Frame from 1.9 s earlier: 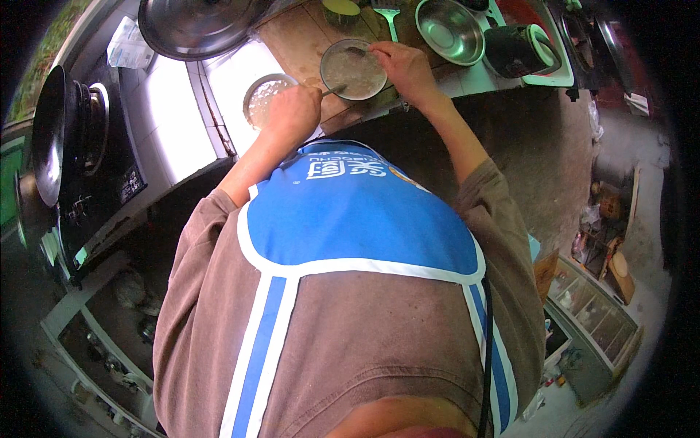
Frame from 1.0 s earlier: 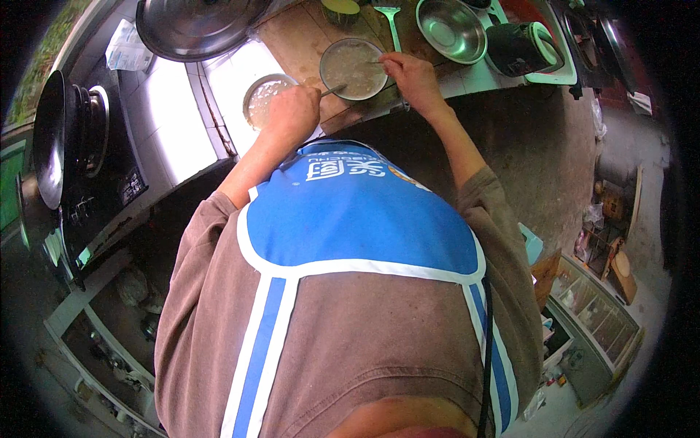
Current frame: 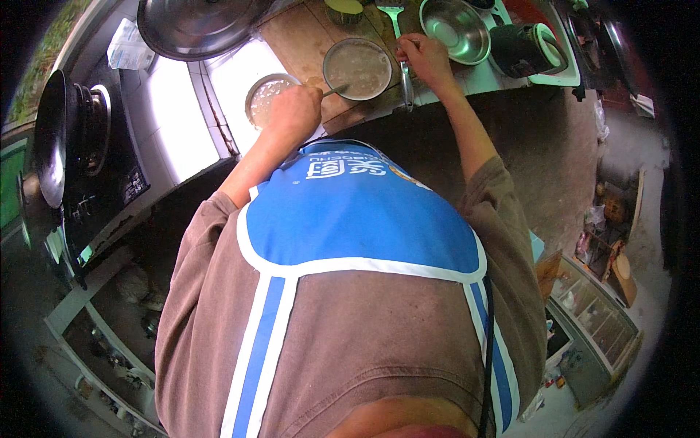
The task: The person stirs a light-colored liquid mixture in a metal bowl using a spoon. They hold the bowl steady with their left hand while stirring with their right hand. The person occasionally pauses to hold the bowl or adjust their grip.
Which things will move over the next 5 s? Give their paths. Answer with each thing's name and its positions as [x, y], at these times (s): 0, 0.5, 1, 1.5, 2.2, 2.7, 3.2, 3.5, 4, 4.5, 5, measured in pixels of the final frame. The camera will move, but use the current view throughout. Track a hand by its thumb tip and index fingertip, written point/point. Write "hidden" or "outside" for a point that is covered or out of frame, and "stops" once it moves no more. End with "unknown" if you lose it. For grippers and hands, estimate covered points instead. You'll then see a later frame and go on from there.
small metal spoon: [393, 50] [389, 65] [346, 52] [387, 44] [355, 43] [358, 55] [337, 73] [338, 50] [373, 47] [393, 63] [384, 82]
right hand: [402, 40]/[400, 45] [402, 58]/[400, 59] [363, 59]/[357, 49] [397, 44]/[397, 43] [368, 42]/[367, 35] [373, 67]/[363, 56] [350, 79]/[343, 72] [345, 50]/[341, 45] [384, 36]/[384, 33] [402, 53]/[405, 55] [390, 77]/[397, 78]

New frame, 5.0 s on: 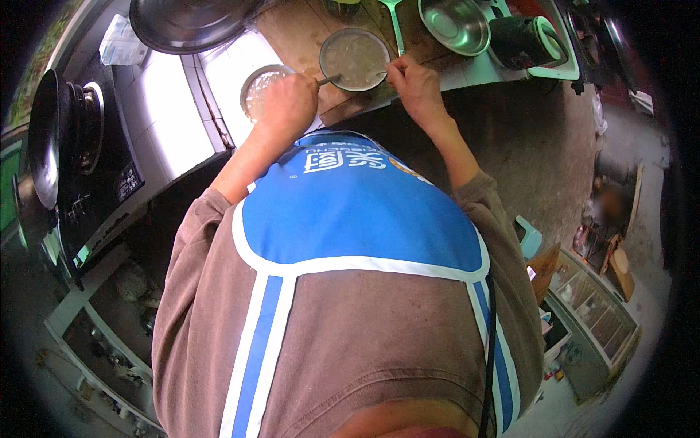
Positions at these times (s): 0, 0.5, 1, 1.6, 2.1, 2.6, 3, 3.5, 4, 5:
small metal spoon: [382, 72] [373, 73] [367, 75] [361, 81] [367, 85] [367, 85] [370, 85] [364, 85] [371, 87] [379, 82]
dark slim utensil: [327, 80] [326, 76] [322, 69] stops
left hand: [307, 91]/[302, 94] [303, 82]/[300, 86] [301, 75]/[298, 77] stops
right hand: [389, 68]/[395, 69] [381, 62]/[382, 72] [390, 65]/[382, 74] [388, 73]/[380, 80] [390, 79]/[385, 85] [387, 79]/[381, 86] [391, 79]/[386, 84] [388, 78]/[383, 86] [387, 85]/[387, 89] [392, 83]/[394, 83]

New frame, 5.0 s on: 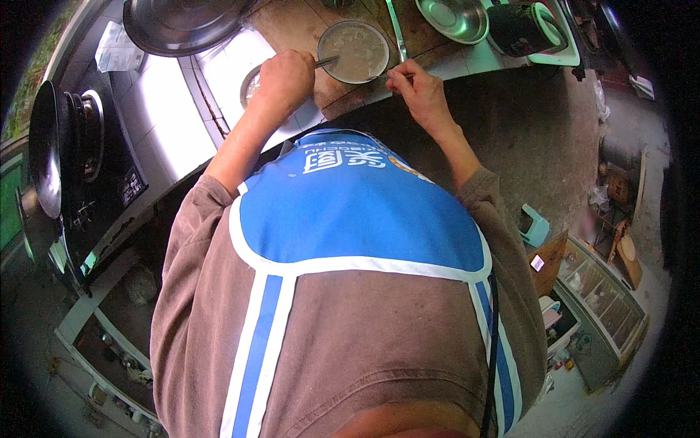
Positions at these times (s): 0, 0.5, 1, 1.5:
small metal spoon: [380, 73] [380, 47] [377, 72] [364, 77]
right hand: [393, 74]/[394, 74] [397, 47]/[402, 46] [382, 71]/[388, 70] [375, 74]/[377, 77]

